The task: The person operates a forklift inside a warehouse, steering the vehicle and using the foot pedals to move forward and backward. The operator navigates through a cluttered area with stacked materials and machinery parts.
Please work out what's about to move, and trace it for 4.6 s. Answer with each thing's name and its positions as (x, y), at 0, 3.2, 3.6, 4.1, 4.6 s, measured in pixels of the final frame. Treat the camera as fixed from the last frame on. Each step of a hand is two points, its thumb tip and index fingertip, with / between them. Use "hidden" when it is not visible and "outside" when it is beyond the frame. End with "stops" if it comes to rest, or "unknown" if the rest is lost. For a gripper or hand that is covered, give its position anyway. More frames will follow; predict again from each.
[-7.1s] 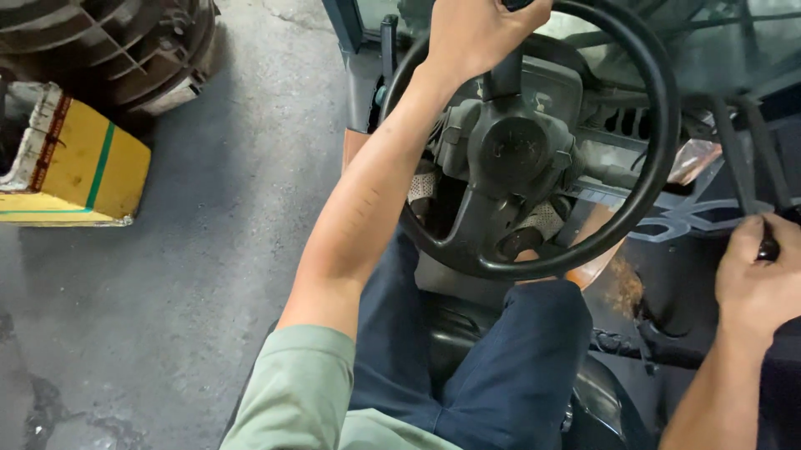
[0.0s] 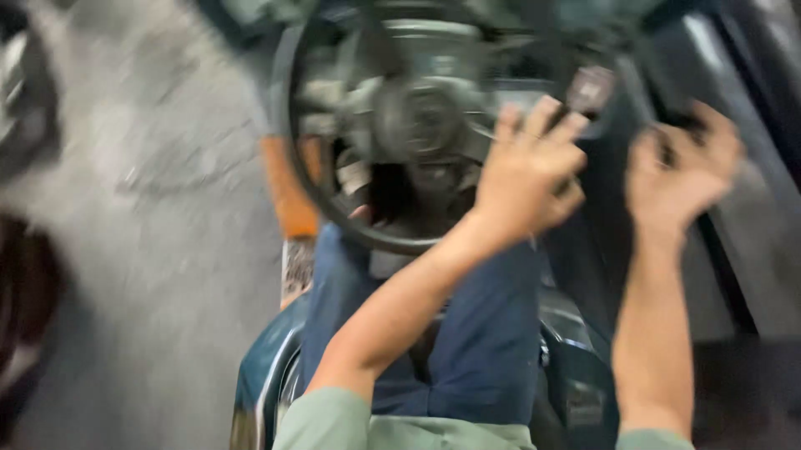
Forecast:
black steering wheel with spinner knob: (419, 115) (502, 135) (491, 125) stops
control lever with black knob: (651, 115) hidden (708, 129) (704, 138) (695, 133)
left hand: (569, 193)/(569, 172) (392, 163)/(379, 151) (389, 163)/(381, 154) (386, 156)/(378, 149) (373, 121)/(360, 115)
right hand: (657, 149)/(658, 138) (745, 212)/(746, 187) (726, 176)/(725, 161) (717, 181)/(718, 167) (712, 181)/(713, 166)

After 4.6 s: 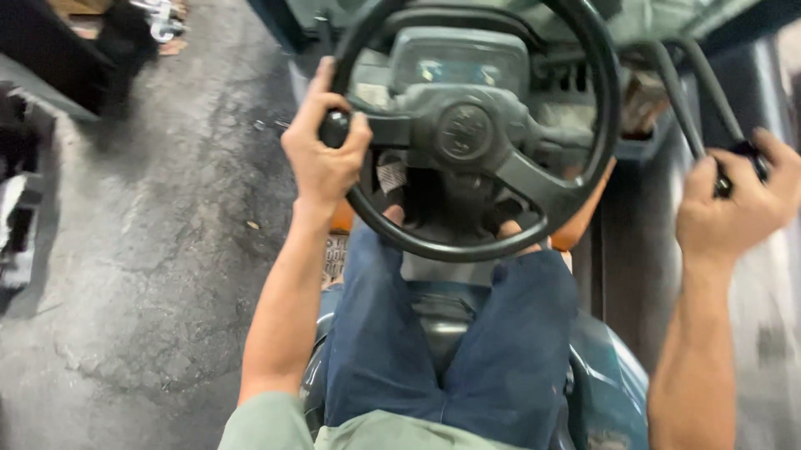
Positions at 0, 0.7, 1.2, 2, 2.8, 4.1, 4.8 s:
black steering wheel with spinner knob: (469, 122) (462, 107) (458, 114) (452, 122) (434, 129) (431, 145) (426, 139)
control lever with black knob: (692, 135) (705, 115) (684, 127) (687, 136) (667, 134) (676, 115) (674, 115)
left hand: (357, 112)/(345, 106) (381, 4)/(365, 4) unknown
right hand: (709, 185)/(710, 170) (719, 175)/(709, 175) (698, 172)/(700, 155) (692, 163)/(702, 159) (674, 171)/(684, 161) (697, 153)/(702, 152) (685, 105)/(683, 117)

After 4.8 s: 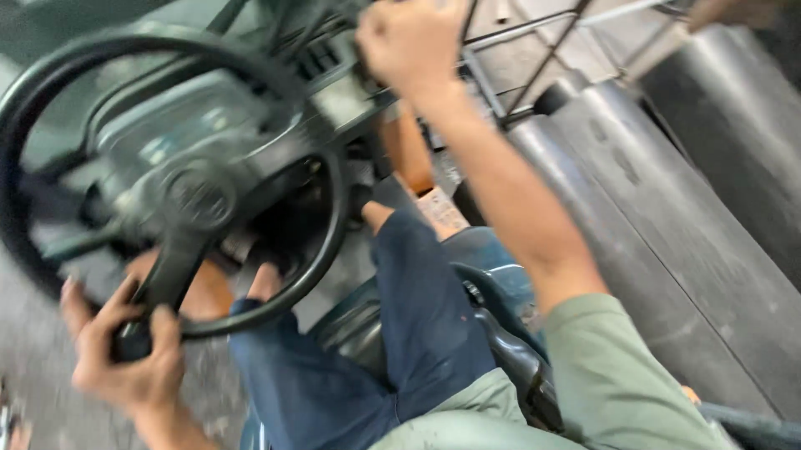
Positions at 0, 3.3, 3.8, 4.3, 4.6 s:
black steering wheel with spinner knob: (182, 188) (195, 208) (200, 203) (232, 203) (237, 198)
control lever with black knob: (369, 31) hidden hidden (440, 31) (450, 15)
left hand: (156, 307)/(139, 304) (177, 328)/(162, 335) (185, 326)/(166, 324) (205, 310)/(187, 315) (214, 303)/(198, 309)

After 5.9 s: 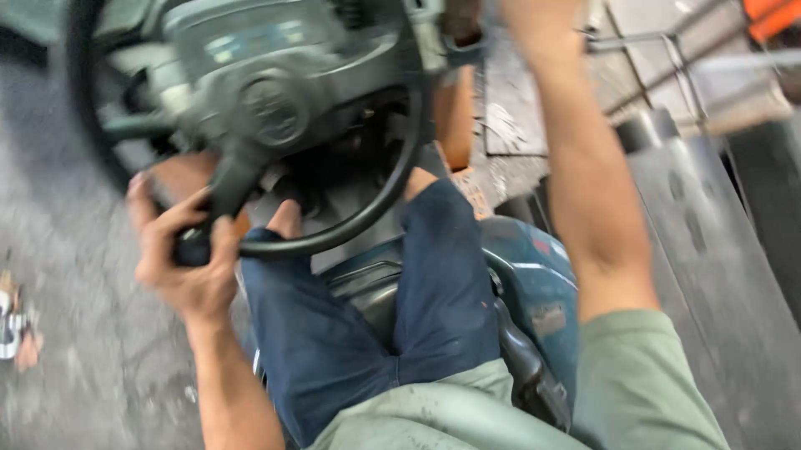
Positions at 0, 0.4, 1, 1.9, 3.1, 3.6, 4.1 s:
black steering wheel with spinner knob: (257, 100) (234, 107) (265, 103) (273, 101) (287, 102) (281, 101) (275, 81)
left hand: (214, 217)/(201, 219) (203, 231)/(189, 226) (221, 220)/(205, 223) (225, 220)/(210, 220) (120, 116)/(118, 117) (115, 119)/(116, 124) (111, 97)/(110, 101)

